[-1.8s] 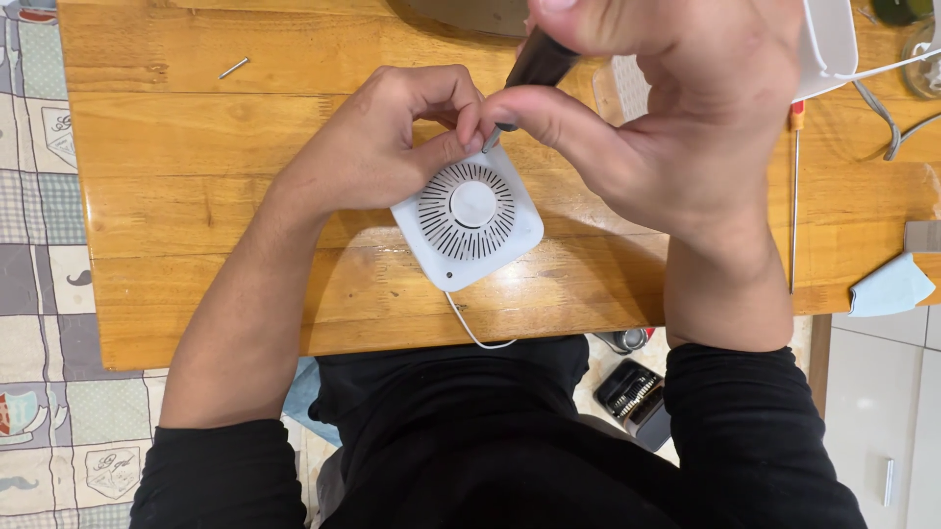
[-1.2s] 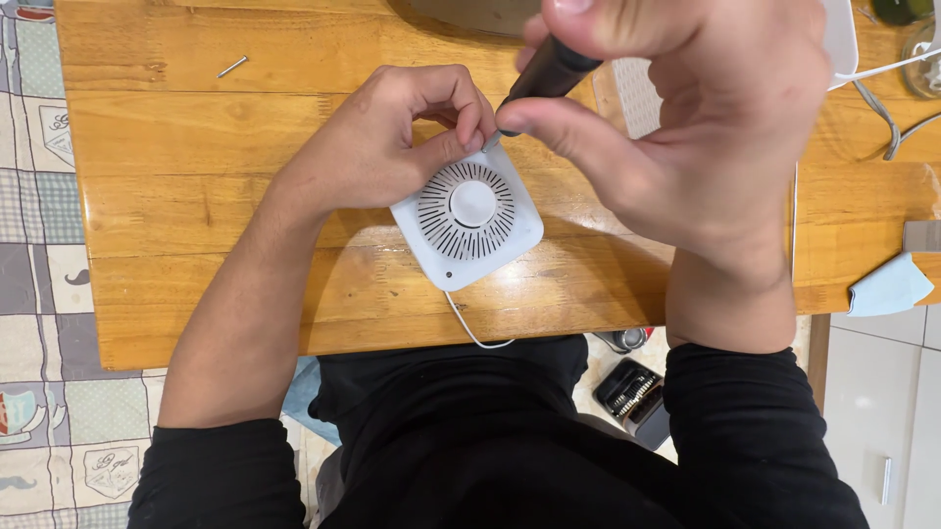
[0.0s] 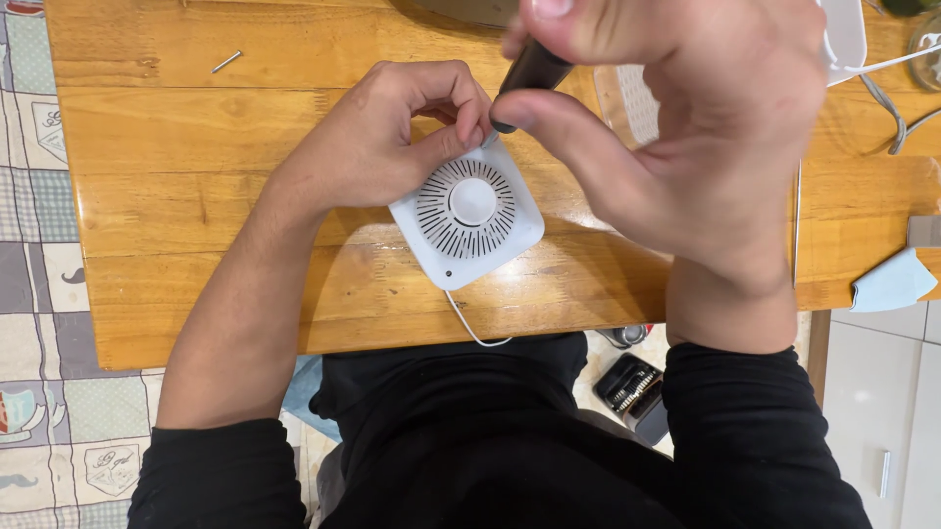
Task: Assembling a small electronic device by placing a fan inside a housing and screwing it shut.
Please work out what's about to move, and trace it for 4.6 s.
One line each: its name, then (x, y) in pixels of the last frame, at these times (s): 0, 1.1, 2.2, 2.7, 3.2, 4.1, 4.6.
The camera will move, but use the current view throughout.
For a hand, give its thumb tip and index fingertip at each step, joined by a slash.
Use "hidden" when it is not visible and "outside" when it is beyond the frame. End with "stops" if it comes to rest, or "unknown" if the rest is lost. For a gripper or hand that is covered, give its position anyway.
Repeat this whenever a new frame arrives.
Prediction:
black-handled screwdriver: (529, 79) (525, 92) (522, 80) (623, 98) (730, 118) (543, 56) (765, 35)
white fan unit with cord: (468, 212) (471, 210) (468, 211) (492, 145) (492, 145) (487, 101) (502, 101)
long silver screw: (485, 143) (487, 144) (487, 148) (522, 79) (522, 79) hidden hidden
left hand: (479, 128)/(470, 143) (478, 127)/(472, 143) (477, 114)/(462, 126) (227, 64)/(232, 53) (234, 61)/(247, 37) (455, 95)/(456, 91) (505, 147)/(501, 152)
right hand: (483, 88)/(555, 29) (496, 107)/(559, 46) (479, 67)/(552, 43) unknown

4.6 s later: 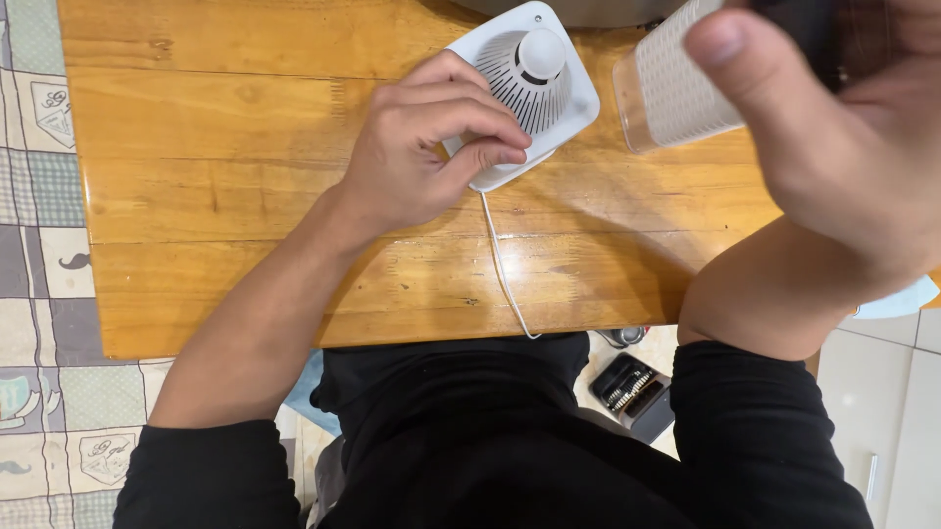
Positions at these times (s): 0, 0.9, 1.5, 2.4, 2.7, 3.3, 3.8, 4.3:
black-handled screwdriver: (801, 37) (667, 66) (592, 78) (591, 73) (589, 71) (571, 74) (563, 89) (562, 97)
white fan unit with cord: (522, 96) (521, 92) (508, 91) stops
left hand: (527, 142)/(524, 147) (516, 152)/(502, 144) (516, 152)/(503, 136) (516, 148)/(506, 134) (513, 150)/(505, 137) (515, 151)/(501, 148) (507, 151)/(502, 144) (498, 140)/(498, 145)
right hand: (720, 9)/outside (813, 60)/(676, 41) (602, 67)/outside (589, 70)/(614, 22) (592, 68)/(584, 12) (552, 83)/(637, 7) (530, 101)/(612, 14) (553, 114)/(617, 28)

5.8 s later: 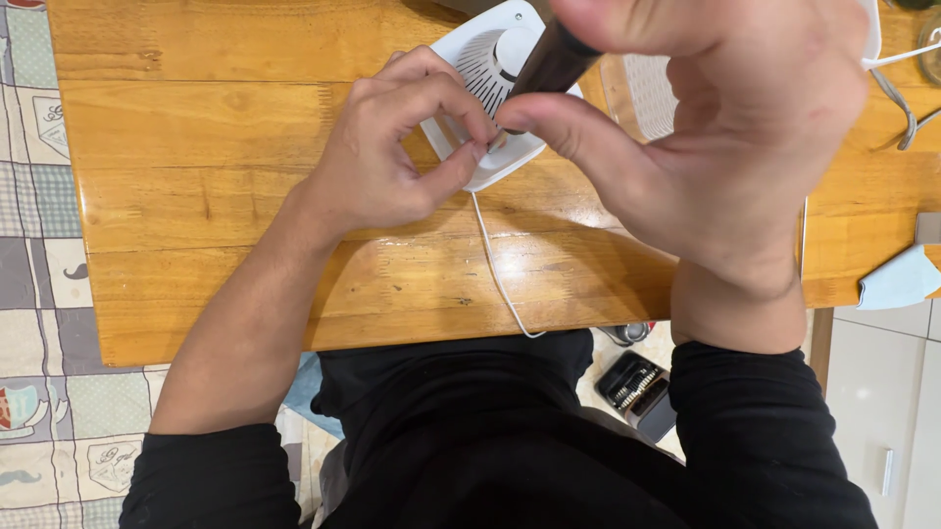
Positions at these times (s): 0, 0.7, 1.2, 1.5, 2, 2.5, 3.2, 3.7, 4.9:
black-handled screwdriver: (541, 79) (532, 94) (545, 73) (540, 92) (534, 98) (535, 88) (540, 74) (527, 95) (533, 62)
white fan unit with cord: (493, 91) (491, 91) (493, 90) (494, 89) (492, 91) (491, 89) (492, 83) (491, 87) (522, 99)
long silver screw: (487, 150) (487, 151) (487, 151) (488, 150) (488, 149) (487, 151) (484, 152) (489, 150) (502, 129)
left hand: (484, 140)/(483, 144) (484, 140)/(486, 144) (480, 141)/(482, 146) (481, 137)/(486, 144) (482, 139)/(484, 143) (479, 139)/(480, 146) (476, 137)/(480, 148) (496, 168)/(484, 144) (503, 175)/(497, 47)
right hand: (488, 96)/(581, 18) (501, 112)/(573, 22) (491, 98)/(598, 16) (474, 122)/(585, 34) (523, 116)/(573, 25) (483, 116)/(566, 38) (489, 94)/(585, 18) (493, 115)/(562, 39) (522, 72)/outside

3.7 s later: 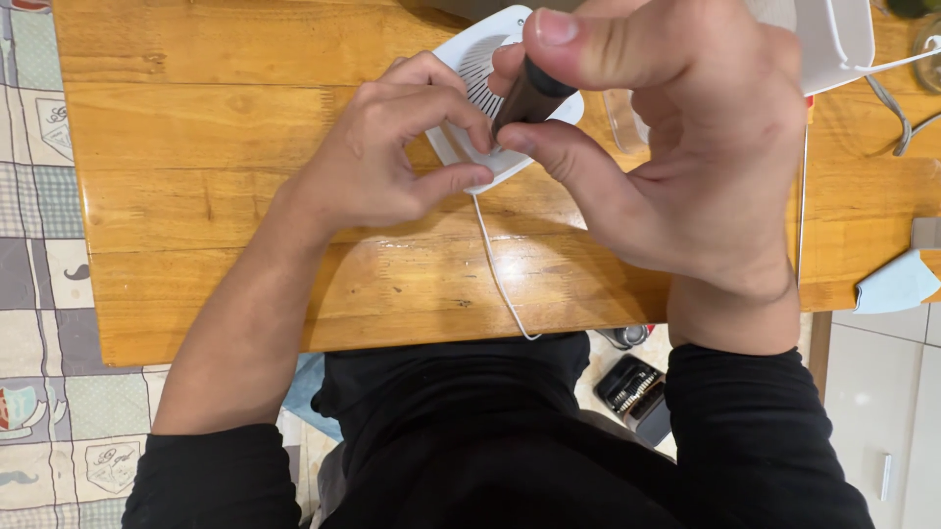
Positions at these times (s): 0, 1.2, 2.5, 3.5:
black-handled screwdriver: (526, 100) (533, 68) (461, 72) (279, 116)
white fan unit with cord: (491, 93) (522, 104) (536, 67) (515, 97)
long silver screw: (490, 154) (502, 133) hidden hidden
left hand: (496, 172)/(485, 148) (503, 178)/(497, 52) (304, 45)/(444, 64) (254, 39)/(244, 73)
right hand: (493, 119)/(561, 47) (521, 77)/(573, 7) (436, 115)/(475, 104) (486, 176)/outside

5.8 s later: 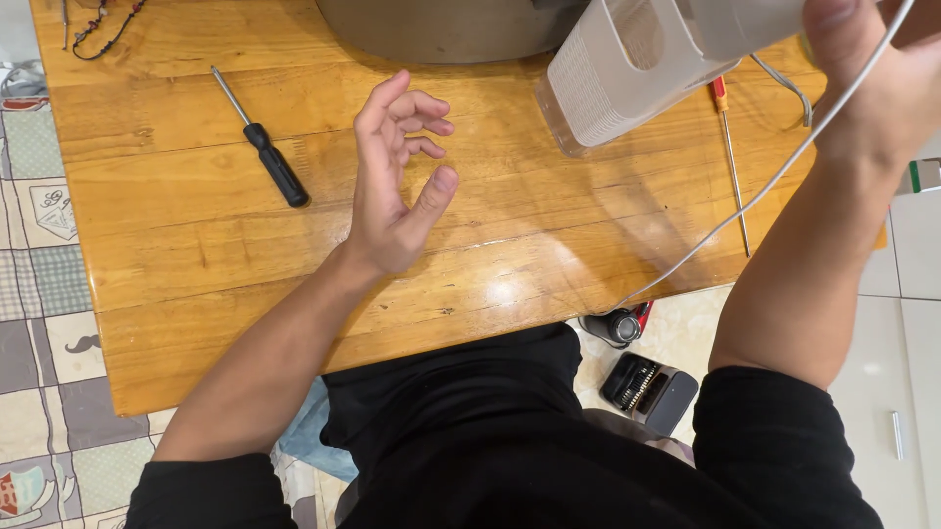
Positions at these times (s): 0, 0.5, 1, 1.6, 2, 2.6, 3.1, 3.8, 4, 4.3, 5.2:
white fan unit with cord: (753, 23) (774, 19) (807, 11) (446, 81) (433, 109) (439, 109) (434, 121) (419, 122) (424, 121) (425, 121) (415, 159)
left hand: (448, 171)/(406, 83) (449, 162)/(421, 90) (460, 154)/(436, 95) (389, 152)/(330, 55) (444, 151)/(428, 91) (444, 155)/(429, 109) (446, 161)/(425, 102) (434, 136)/(366, 63) (441, 141)/(374, 66) (442, 145)/(363, 63) (458, 175)/(437, 76)

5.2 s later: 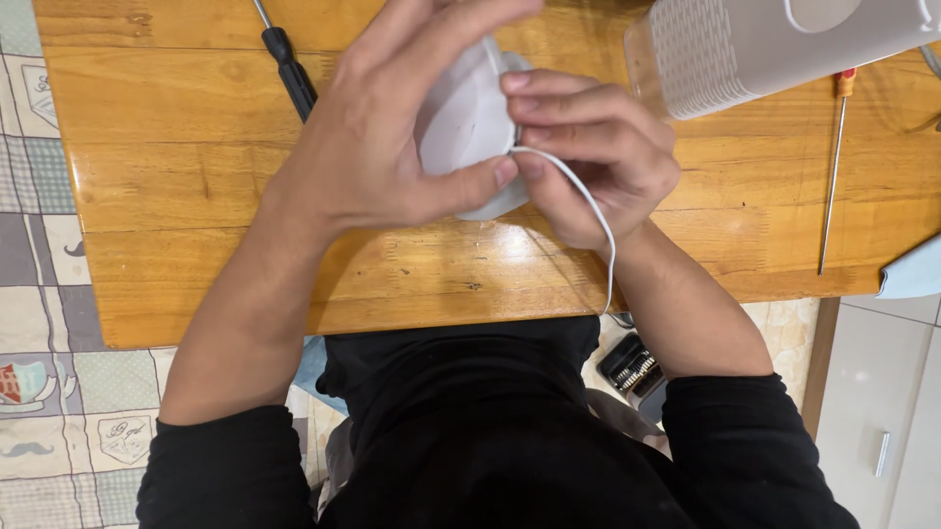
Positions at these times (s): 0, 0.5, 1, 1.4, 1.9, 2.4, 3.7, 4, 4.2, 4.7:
white fan unit with cord: (473, 129) (482, 135) (480, 127) (485, 123) (493, 100) (532, 132) outside outside outside outside
left hand: (527, 161)/(524, 19) (510, 165)/(513, 113) (511, 160)/(507, 127) (523, 138)/(509, 110) (498, 163)/(529, 67) (482, 256)/(473, 81) (474, 68)/outside (477, 70)/outside stops
right hand: (526, 149)/(534, 136) (525, 163)/(529, 147) (523, 159)/(533, 146) (526, 146)/(542, 119) (525, 123)/(567, 49) (558, 249)/(627, 83) outside unknown

